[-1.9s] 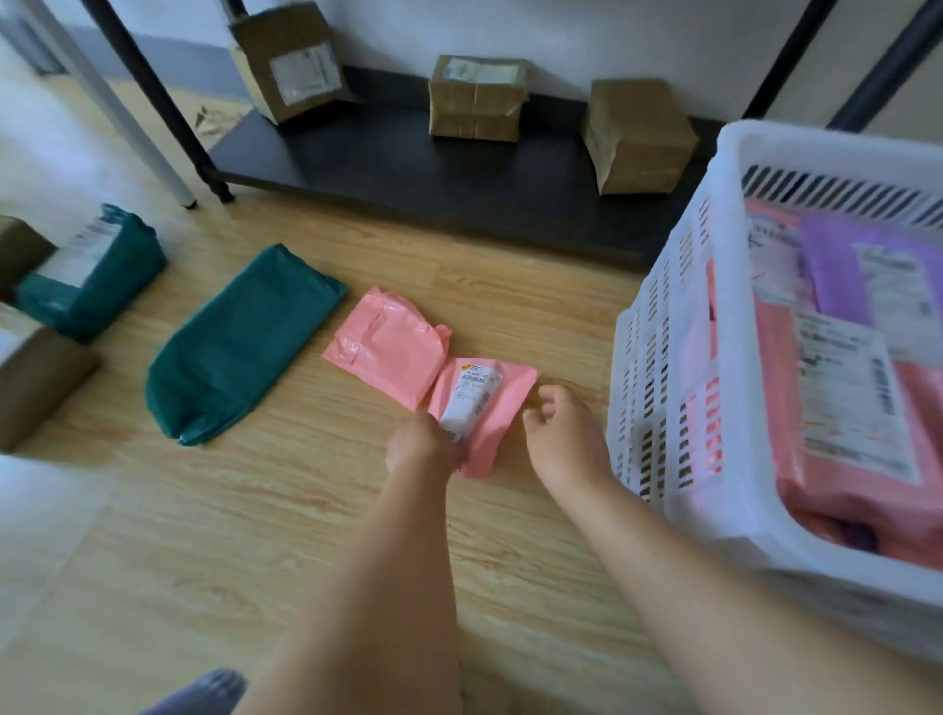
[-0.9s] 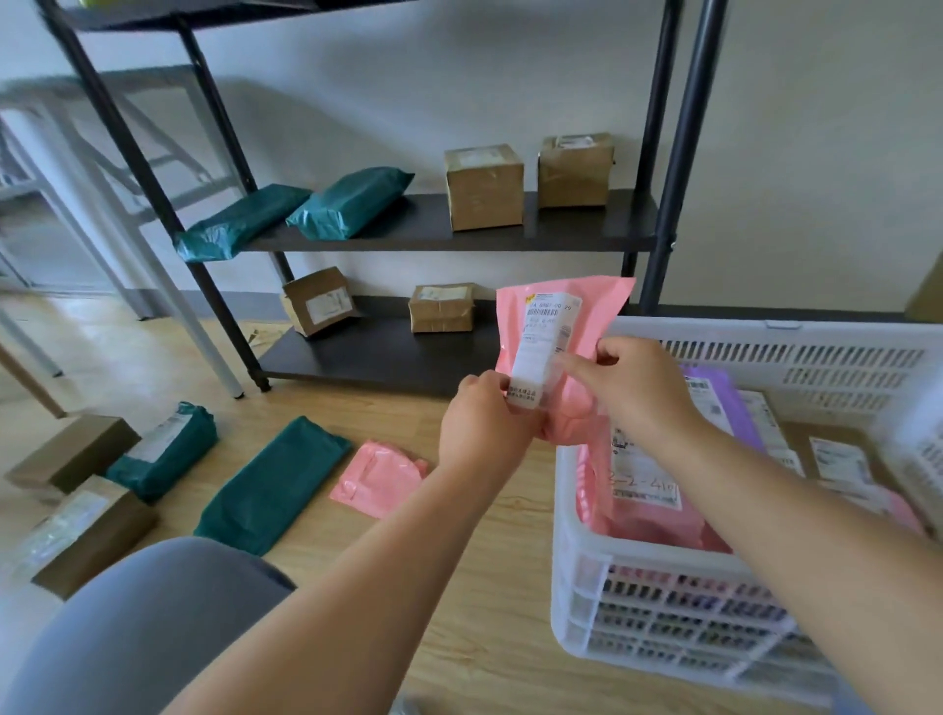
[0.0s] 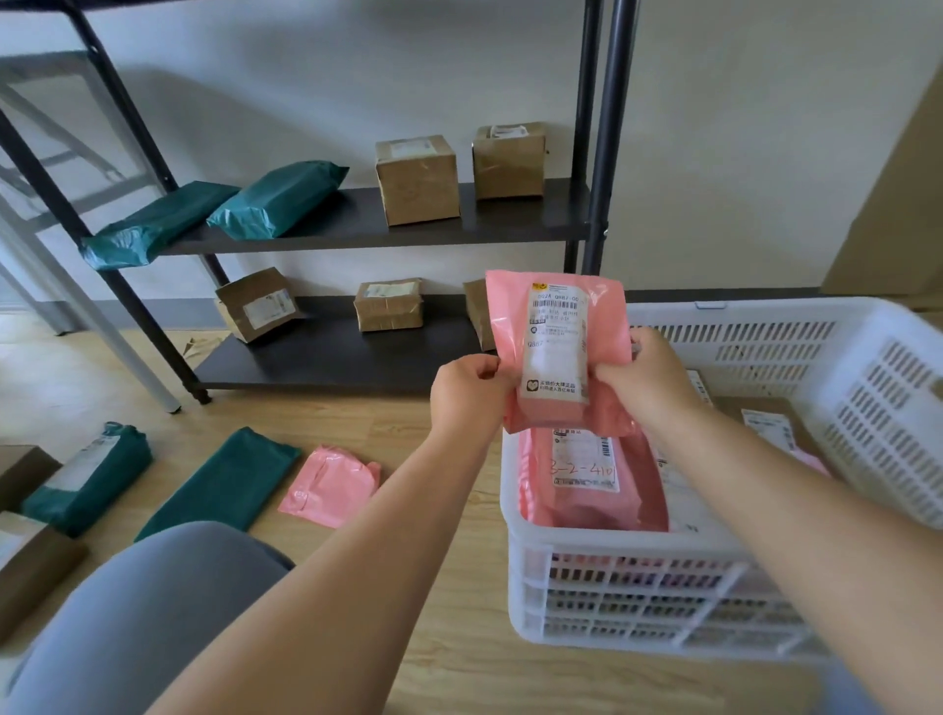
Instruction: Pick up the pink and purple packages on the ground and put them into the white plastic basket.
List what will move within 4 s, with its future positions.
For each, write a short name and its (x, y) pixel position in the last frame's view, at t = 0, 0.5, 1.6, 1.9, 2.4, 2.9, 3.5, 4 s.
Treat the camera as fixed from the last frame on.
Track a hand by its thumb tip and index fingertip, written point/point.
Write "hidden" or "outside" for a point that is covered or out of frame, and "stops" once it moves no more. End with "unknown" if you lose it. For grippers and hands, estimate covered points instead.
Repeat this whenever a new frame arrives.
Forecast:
pink package with narrow white label: (560, 351) (637, 354) (633, 382) (645, 377) stops
pink package with handwritten label: (330, 486) (330, 486) (330, 486) (330, 486) (330, 486) (330, 486) (338, 484) (370, 446)
left hand: (507, 368)/(515, 386) (594, 355)/(610, 366) (607, 397)/(608, 405) (580, 342)/(579, 333) (323, 437)/(326, 422) (332, 504)/(320, 484) (352, 519)/(358, 509) (341, 455)/(348, 451)
right hand: (594, 368)/(609, 346) (708, 376)/(691, 378) (643, 401)/(646, 375) (627, 362)/(630, 337) (413, 414)/(412, 392) (388, 474)/(392, 458) (394, 485)/(399, 473) (410, 440)/(410, 426)

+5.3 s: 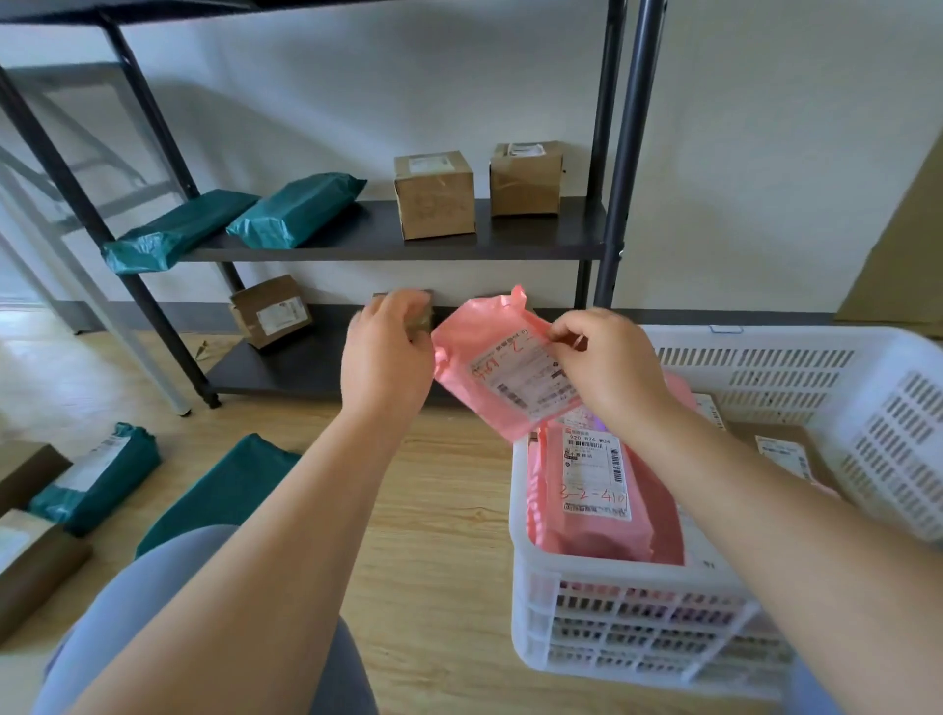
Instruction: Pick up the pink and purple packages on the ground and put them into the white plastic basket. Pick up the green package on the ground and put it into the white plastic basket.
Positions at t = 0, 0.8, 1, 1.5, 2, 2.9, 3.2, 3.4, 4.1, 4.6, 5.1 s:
pink package with handwritten label: (504, 364) (495, 320) (499, 319) (601, 347) (582, 383) stops
long green package: (224, 488) (224, 488) (224, 488) (224, 488) (224, 488) (224, 488) (224, 488) (224, 488) (224, 488) (224, 514) (243, 529)
left hand: (417, 331)/(423, 294) (443, 330)/(440, 340) (463, 338)/(467, 342) (567, 369)/(568, 352) (595, 429)/(585, 381) (598, 433)/(580, 398) (540, 383)/(531, 357) (425, 400)/(414, 381) (207, 576)/(199, 554) (214, 588)/(209, 560) (269, 563)/(277, 559)
right hand: (551, 340)/(541, 341) (550, 337)/(550, 310) (539, 344)/(554, 327) (654, 356)/(641, 353) (619, 398)/(609, 388) (618, 408)/(602, 398) (593, 363)/(582, 351) (486, 393)/(476, 371) (314, 487)/(314, 473) (317, 514)/(318, 504) (345, 492)/(345, 485)

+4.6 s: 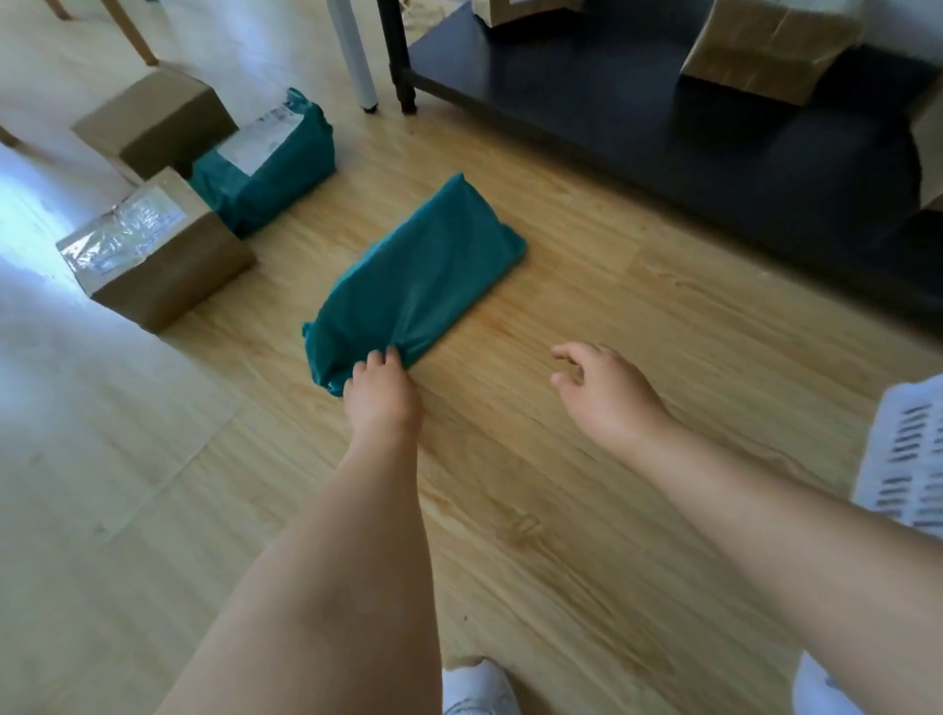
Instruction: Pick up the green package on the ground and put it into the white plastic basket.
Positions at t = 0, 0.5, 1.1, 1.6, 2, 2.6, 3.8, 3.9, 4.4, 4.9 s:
long green package: (410, 288) (438, 329) (702, 408) hidden hidden hidden hidden hidden hidden outside
left hand: (385, 382)/(382, 340) (467, 398)/(471, 390) (709, 294)/(691, 314) unknown
right hand: (559, 366)/(555, 344) (648, 372)/(636, 350) outside unknown

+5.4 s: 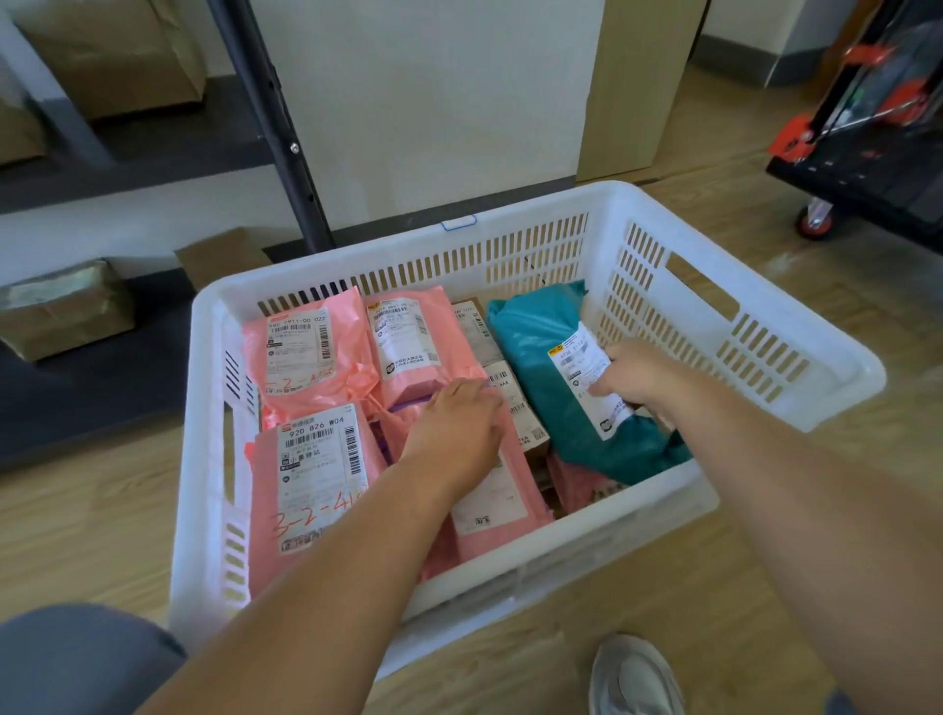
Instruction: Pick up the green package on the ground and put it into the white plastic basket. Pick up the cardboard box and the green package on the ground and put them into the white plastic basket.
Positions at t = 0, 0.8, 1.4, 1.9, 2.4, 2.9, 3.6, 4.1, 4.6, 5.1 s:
long green package: (578, 383) (586, 344) (568, 393) (569, 399) (570, 391) (608, 400) stops
left hand: (498, 414)/(501, 387) (469, 407)/(469, 361) (499, 432)/(504, 406) (494, 435)/(508, 409) (484, 402)/(493, 367) (355, 303)/(361, 253) (291, 368)/(300, 319) outside unknown
right hand: (591, 393)/(594, 377) (600, 335)/(589, 318) (596, 394)/(601, 373) (591, 430)/(598, 395) (568, 369)/(570, 356) (398, 320)/(398, 263) (375, 348)/(372, 300) (108, 427)/(125, 367) outside unknown

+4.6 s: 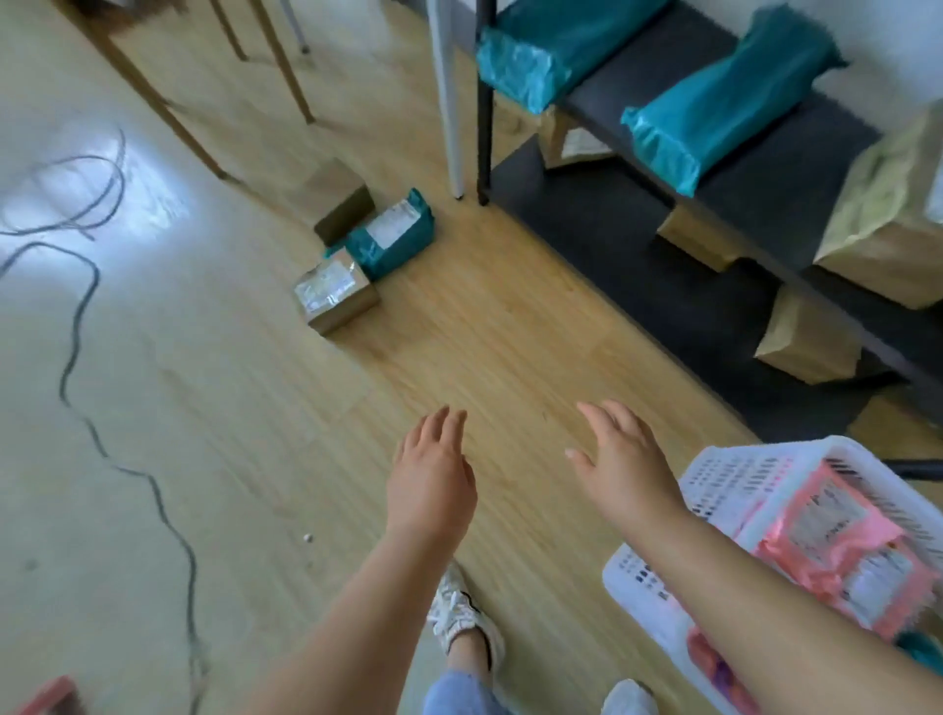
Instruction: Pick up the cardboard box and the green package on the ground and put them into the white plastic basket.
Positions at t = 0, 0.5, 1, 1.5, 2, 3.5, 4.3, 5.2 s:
long green package: (922, 649) (922, 649) (922, 649) (922, 649) (922, 649) (922, 649) (922, 649) outside
flat cardboard box with white label: (334, 290) (334, 290) (334, 290) (334, 290) (339, 297) (705, 577) outside outside
left hand: (457, 450)/(455, 397) (268, 372)/(268, 334) (242, 291)/(243, 274) (268, 283)/(273, 267) (307, 301)/(301, 295) (672, 590)/(682, 550) outside outside
right hand: (572, 444)/(583, 397) (381, 340)/(397, 307) (318, 260)/(338, 243) (324, 289)/(354, 294) (325, 309)/(331, 314) (680, 621)/(697, 623) outside outside

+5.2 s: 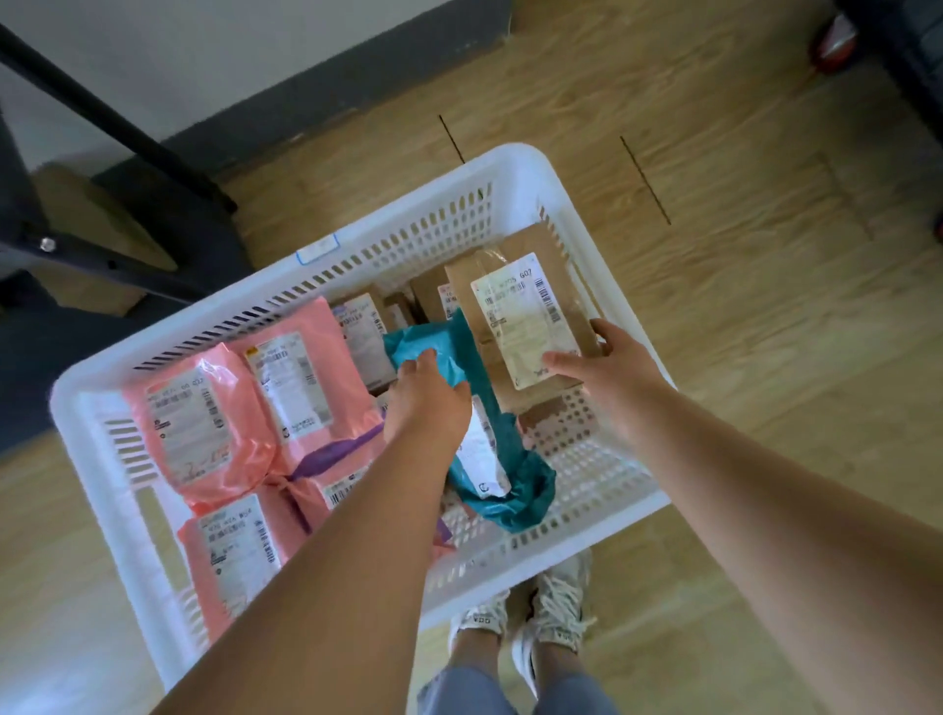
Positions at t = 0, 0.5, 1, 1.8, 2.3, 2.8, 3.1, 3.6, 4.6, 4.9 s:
long green package: (471, 425) (489, 431) (494, 446) (500, 453) (499, 457) (499, 457) (499, 457) (499, 457) hidden hidden
flat cardboard box with white label: (525, 315) (497, 290) (488, 281) (459, 301) (426, 312) (429, 320) (429, 320) (429, 320) hidden hidden
left hand: (462, 377)/(429, 344) (458, 400)/(438, 340) (492, 403)/(444, 348) (483, 403)/(454, 359) (461, 392)/(433, 361) (413, 409)/(398, 374) (339, 438)/(310, 395) outside outside outside
right hand: (539, 360)/(564, 342) (522, 318)/(532, 305) (501, 309)/(525, 290) (482, 320)/(496, 313) (459, 335)/(476, 319) (483, 364)/(493, 337) (452, 376)/(452, 347) (116, 619)/(133, 540) outside outside

